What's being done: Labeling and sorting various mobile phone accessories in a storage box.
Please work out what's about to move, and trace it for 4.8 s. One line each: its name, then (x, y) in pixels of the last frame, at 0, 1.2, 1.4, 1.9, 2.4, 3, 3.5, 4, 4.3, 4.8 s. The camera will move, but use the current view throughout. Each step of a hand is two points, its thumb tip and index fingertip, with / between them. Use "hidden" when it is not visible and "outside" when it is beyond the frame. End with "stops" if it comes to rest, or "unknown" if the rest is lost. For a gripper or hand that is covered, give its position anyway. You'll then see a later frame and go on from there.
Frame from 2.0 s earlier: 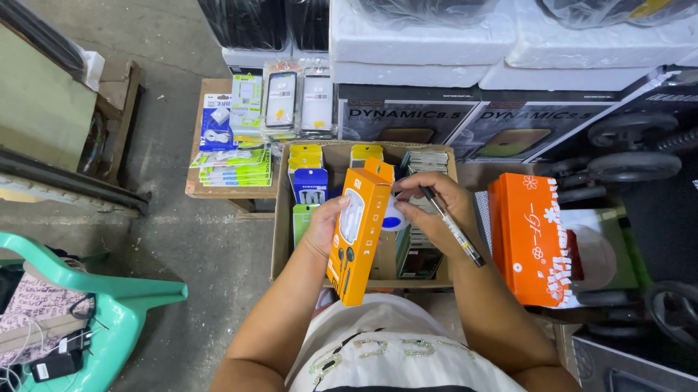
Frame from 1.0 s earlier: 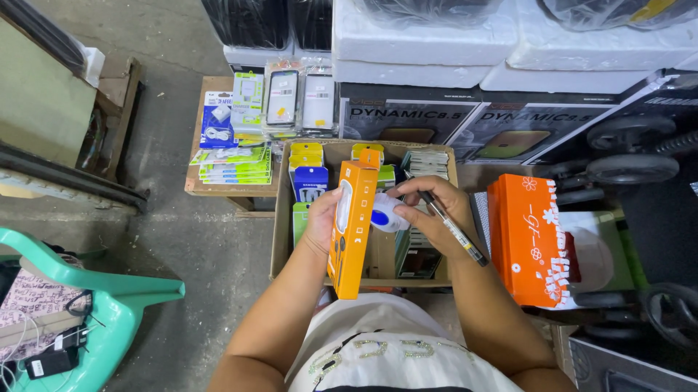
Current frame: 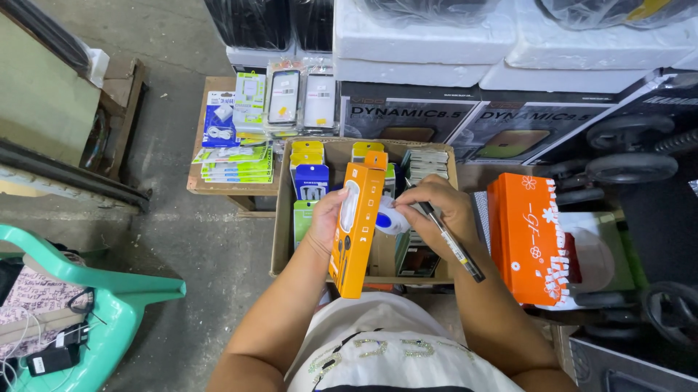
orange Mi earphone box: (357, 226) (386, 226) (398, 225) (401, 224) (405, 223) (407, 217) (407, 213) (399, 217) (430, 207) (508, 199)
black marker pen: (452, 241) (472, 226) (454, 231) (438, 230) (438, 234) (476, 239) (477, 237) (474, 210) (483, 224) (545, 233)
white label roll with blue core: (389, 218) hidden hidden hidden hidden hidden hidden (373, 254) stops
left hand: (344, 190)/(368, 188) (384, 203)/(388, 206) (398, 203)/(402, 203) (403, 204)/(406, 196) (409, 208)/(409, 196) (405, 210)/(407, 192) (408, 214)/(405, 194) (395, 200)/(398, 189) (422, 205)/(421, 185) (424, 256)/(425, 252)
right hand: (400, 212)/(401, 201) (440, 195)/(451, 186) (438, 187)/(442, 184) (427, 192)/(429, 193) (428, 197)/(429, 198) (451, 194)/(462, 187) (441, 197)/(459, 187) (436, 193)/(446, 179) (439, 216)/(446, 193) (508, 209)/(523, 197)

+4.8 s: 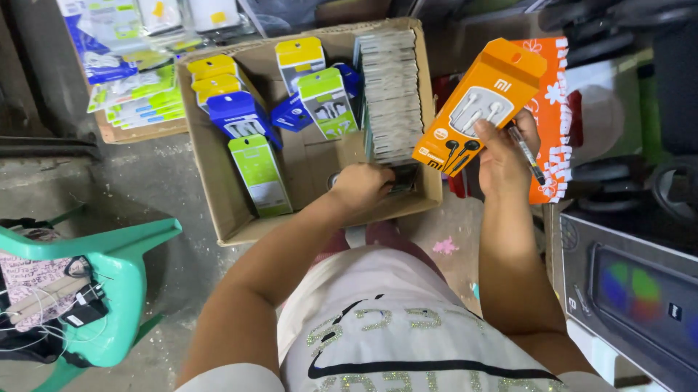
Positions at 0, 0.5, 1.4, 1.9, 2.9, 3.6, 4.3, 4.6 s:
orange Mi earphone box: (480, 109) (485, 92) (460, 105) (462, 105) (469, 99) (357, 101) (328, 104) (330, 100)
black marker pen: (526, 152) (536, 134) (511, 136) (514, 137) (523, 133) (417, 150) (390, 162) (394, 156)
left hand: (386, 188)/(387, 181) (380, 184)/(393, 183) (410, 187)/(409, 186) (410, 188)/(407, 187) (399, 192)/(396, 193) (390, 169)/(349, 109) (400, 180)/(337, 117) (401, 180)/(337, 116)
right hand: (479, 125)/(500, 102) (488, 107)/(505, 83) (467, 114)/(478, 94) (470, 115)/(479, 95) (476, 110)/(487, 87) (369, 134)/(381, 109) (352, 136)/(368, 110) (396, 159)/(408, 136)

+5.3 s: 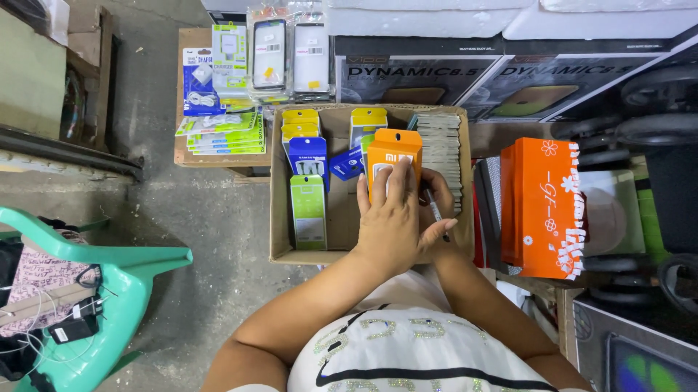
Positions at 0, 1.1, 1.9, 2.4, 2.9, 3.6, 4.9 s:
orange Mi earphone box: (395, 158) (401, 189) (404, 194) (409, 215) stops
black marker pen: (435, 211) (456, 212) (467, 210) (495, 197) (486, 211) (489, 211) (495, 206)
left hand: (452, 225)/(407, 166) (403, 190)/(379, 145) (406, 191)/(370, 129) (411, 207)/(409, 195) (414, 206)/(410, 192) stops
right hand: (449, 232)/(460, 213) (410, 194)/(415, 171) (420, 196)/(416, 170) (467, 169)/(462, 146) (442, 186)/(446, 178) (437, 186)/(440, 183) (442, 184)/(445, 178)

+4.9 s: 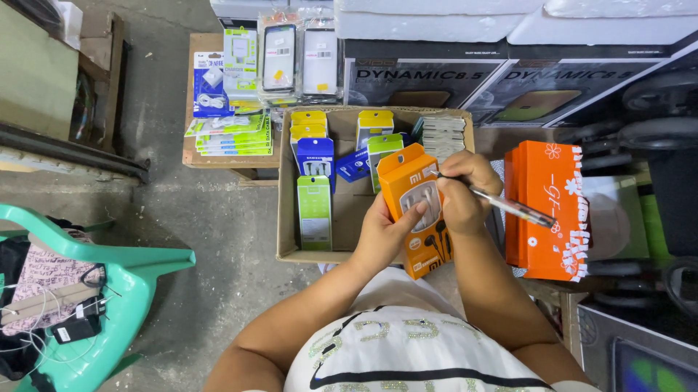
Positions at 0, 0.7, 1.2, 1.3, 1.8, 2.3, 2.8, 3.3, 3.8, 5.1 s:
orange Mi earphone box: (417, 211) (429, 194) (462, 212) (465, 212) (446, 205) (420, 201) (353, 196) stops
black marker pen: (499, 203) (487, 205) (521, 230) (524, 231) (506, 218) (479, 211) (386, 209) (478, 197) (537, 184) outside
white label roll with blue core: (386, 233) (386, 233) (386, 233) (386, 233) (386, 233) (386, 233) (386, 233) (386, 233) hidden outside
green earphone box: (314, 212) (314, 212) (326, 184) (326, 183) (334, 207) (332, 203) (326, 181) (327, 162) stops
left hand: (421, 207)/(417, 188) (370, 199)/(331, 173) (346, 198)/(302, 169) (344, 195)/(298, 169) (332, 208)/(309, 157) (322, 188)/(329, 171) (329, 194)/(318, 168) (390, 236)/(403, 224) (402, 232)/(403, 229) outside
right hand: (447, 181)/(450, 175) (441, 196)/(450, 169) (477, 215)/(493, 192) (480, 215)/(497, 194) (461, 208)/(472, 184) (431, 204)/(440, 179) (366, 200)/(371, 181) (459, 174)/(441, 163) (527, 182)/(533, 168) outside

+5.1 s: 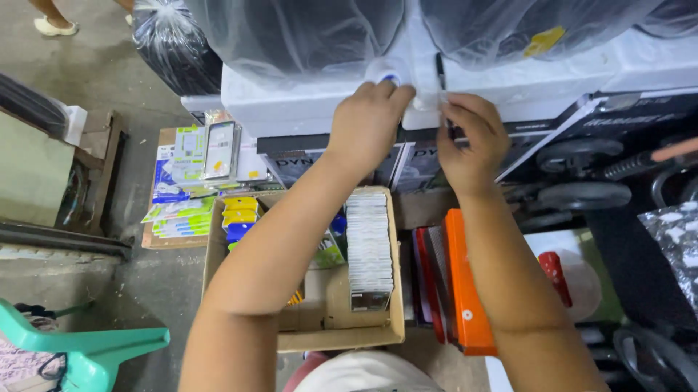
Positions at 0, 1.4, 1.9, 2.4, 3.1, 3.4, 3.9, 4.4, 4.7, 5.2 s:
orange Mi earphone box: (297, 296) (281, 271) (272, 275) (252, 272) (245, 279) (245, 279) (246, 267) (258, 272) (268, 271) (275, 232)
black marker pen: (443, 93) (439, 69) stops
green earphone box: (328, 253) (328, 253) (318, 237) (334, 274) (280, 308) (285, 299) (288, 284) (300, 285) (319, 281) (317, 239)
blue Samsung earphone box: (288, 248) (288, 248) (288, 248) (288, 248) (300, 236) (289, 233) (269, 234) (283, 225) (283, 225) (281, 215)
yellow earphone box: (308, 207) (308, 207) (308, 207) (308, 207) (308, 207) (308, 207) (279, 205) stops
left hand: (395, 115)/(410, 98) (282, 280)/(277, 261) (270, 309)/(255, 280) (263, 318)/(248, 282) (236, 330)/(232, 312) (244, 321)/(238, 303) (250, 304)/(241, 284) (268, 304)/(258, 285) (277, 305)/(271, 280) (243, 269)/(231, 229)
right hand: (443, 117)/(446, 106) (385, 243)/(377, 234) (308, 251)/(298, 218) (306, 293)/(305, 274) (326, 225)/(322, 214) (295, 215)/(296, 209) (259, 223)/(253, 207) (280, 286)/(270, 258) (288, 301)/(276, 255) (296, 252)/(278, 213)

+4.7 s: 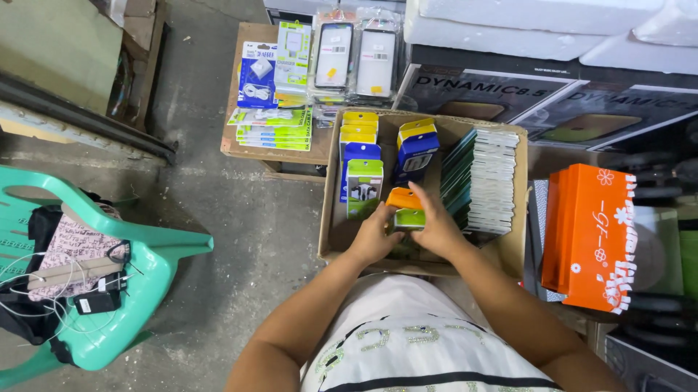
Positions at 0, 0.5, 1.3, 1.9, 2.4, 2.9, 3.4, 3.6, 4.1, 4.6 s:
orange Mi earphone box: (404, 199) (414, 160) (412, 173) (407, 180) (402, 182) (414, 197) (423, 206) (431, 216) (436, 223) (444, 223)
green earphone box: (364, 185) (372, 184) (381, 192) (383, 210) (386, 216) (387, 170) (385, 178) (402, 185) (412, 184) (415, 182)
green earphone box: (409, 219) (416, 176) (411, 186) (405, 193) (404, 194) (414, 211) (420, 220) (426, 228) (431, 234) (437, 234)
blue Samsung earphone box: (360, 154) (360, 152) (376, 176) hidden hidden hidden hidden hidden hidden hidden
blue Samsung earphone box: (418, 154) (418, 143) (409, 162) (402, 171) (402, 171) (415, 184) (419, 190) (424, 200) hidden hidden
yellow earphone box: (416, 130) (419, 128) (415, 149) (412, 158) (411, 161) (426, 175) (430, 180) (435, 191) (439, 196) (447, 197)
yellow earphone box: (358, 135) (358, 135) (379, 164) hidden hidden (369, 149) (361, 164) (377, 167) (362, 189) (353, 192)
left hand: (401, 234)/(395, 209) (365, 193)/(367, 148) (370, 199)/(377, 163) (367, 219)/(399, 179) (369, 219)/(387, 194) (385, 190)/(384, 157) (401, 195)/(376, 163) (408, 204)/(394, 165) (412, 196)/(403, 166) (420, 200)/(418, 165)
right hand: (413, 232)/(412, 184) (424, 185)/(422, 139) (415, 201)/(412, 140) (414, 205)/(402, 152) (411, 201)/(403, 164) (419, 220)/(425, 181) (431, 226)/(428, 191) (437, 222)/(428, 194) (442, 247)/(431, 205) (442, 244)/(437, 201)

